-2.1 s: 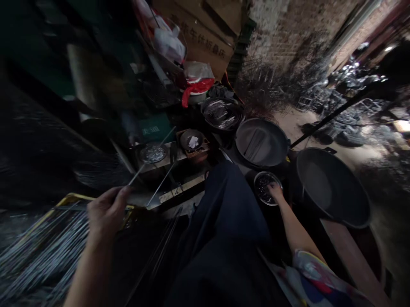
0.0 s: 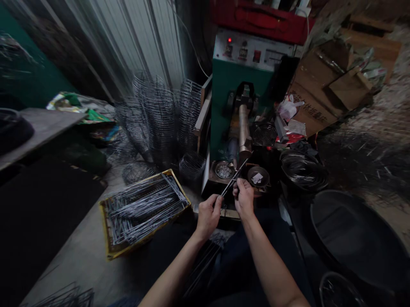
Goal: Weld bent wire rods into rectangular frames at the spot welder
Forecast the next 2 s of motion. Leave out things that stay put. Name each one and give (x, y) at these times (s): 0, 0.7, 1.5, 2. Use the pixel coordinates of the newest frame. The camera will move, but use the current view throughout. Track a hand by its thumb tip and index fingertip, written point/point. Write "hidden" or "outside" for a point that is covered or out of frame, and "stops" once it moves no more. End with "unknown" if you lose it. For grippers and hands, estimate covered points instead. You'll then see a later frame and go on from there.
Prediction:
rectangular wire frame: (232, 181) (230, 180) (239, 173) (238, 171)
small metal pin: (236, 182) (235, 176) (241, 175) (241, 171)
left hand: (222, 197)/(225, 201) (221, 191)/(224, 195) (224, 190)/(225, 196) (224, 180)/(223, 188)
right hand: (238, 179)/(238, 183) (238, 175)/(239, 179) (241, 175)/(242, 181) (243, 169)/(243, 176)

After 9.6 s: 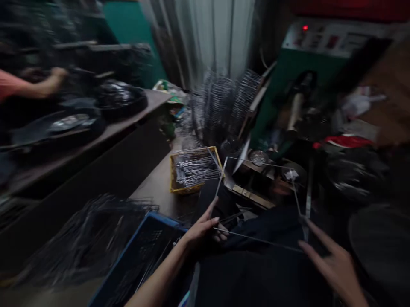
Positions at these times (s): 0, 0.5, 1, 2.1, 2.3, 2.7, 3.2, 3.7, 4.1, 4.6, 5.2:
rectangular wire frame: (259, 203) (273, 201) (268, 194) (262, 199) (274, 203) (276, 194) (278, 193) (278, 192) (277, 190) (277, 190) (278, 137)
straight wire rod: hidden (332, 196) (334, 201) (293, 204) (277, 197) (276, 195) (278, 193) (278, 192) (277, 191) (277, 190) (279, 136)
left hand: (219, 218)/(215, 202) (231, 215)/(225, 201) (234, 214)/(222, 199) (234, 218)/(223, 199) (240, 218)/(229, 200) (242, 211)/(231, 194) (242, 212)/(232, 193) (241, 211)/(232, 193) (240, 209)/(232, 191) (243, 209)/(233, 191) (254, 153)/(246, 141)

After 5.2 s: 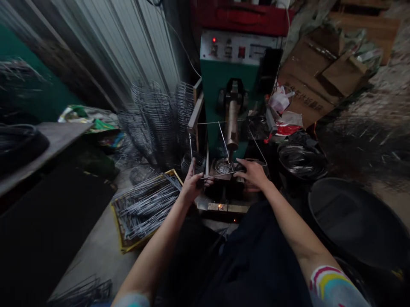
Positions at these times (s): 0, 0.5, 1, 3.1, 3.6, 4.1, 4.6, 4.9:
rectangular wire frame: (225, 148) (223, 144) (223, 141) (243, 188) (244, 190) (236, 191) (229, 188) (231, 185)
small metal pin: hidden hidden hidden hidden hidden hidden (358, 285) (292, 201)
left hand: (205, 175)/(195, 161) (201, 168)/(192, 156) (201, 165)/(192, 154) (224, 194)/(221, 195) (226, 200)/(224, 200) (219, 197)/(220, 202) stops
right hand: (235, 174)/(237, 159) (235, 162)/(235, 152) (234, 162)/(235, 152) (331, 268)/(330, 267) (352, 287)/(346, 276) (349, 287)/(348, 286) (357, 286)/(354, 283) (294, 206)/(293, 203)

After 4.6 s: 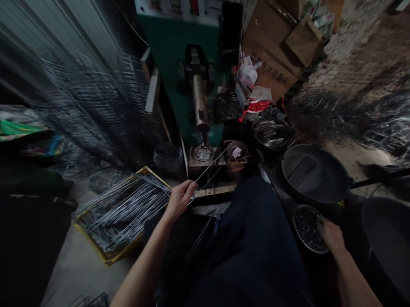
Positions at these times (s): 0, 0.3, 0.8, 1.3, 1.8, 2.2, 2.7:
rectangular wire frame: (209, 172) (210, 169) (205, 162) (202, 157) (202, 153) stops
small metal pin: (318, 220) (268, 171) (209, 161) (206, 158) (205, 154) (205, 152) (205, 150)
left hand: (196, 184)/(198, 188) (196, 183)/(199, 187) (192, 183)/(196, 186) (190, 181)/(195, 184) (190, 178)/(195, 180) stops
right hand: (318, 221)/(315, 220) (270, 175)/(269, 173) (210, 160)/(211, 164) (207, 156)/(209, 160) (206, 153)/(208, 156) stops

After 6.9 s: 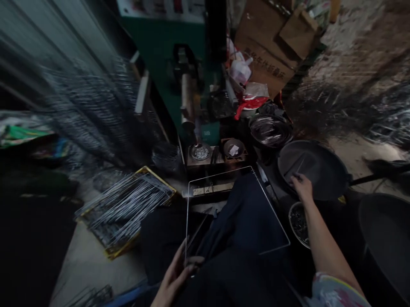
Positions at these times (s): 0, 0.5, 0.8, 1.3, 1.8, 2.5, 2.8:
rectangular wire frame: (229, 217) (198, 214) (200, 210) (214, 211) (214, 199) (211, 193) (211, 191)
straight wire rod: (299, 169) (264, 178) (238, 181) (213, 204) (212, 199) (211, 193) (210, 191)
left hand: (191, 259)/(190, 237) (158, 280)/(155, 254) (162, 273)/(158, 245) (174, 269)/(169, 239) (175, 258)/(169, 229) (173, 253)/(167, 225) (172, 248)/(166, 221)
right hand: (291, 176)/(293, 173) (267, 204)/(266, 180) (250, 236)/(241, 199) (223, 249)/(212, 217) (226, 248)/(213, 215) (228, 237)/(211, 210) (227, 232)/(209, 207)

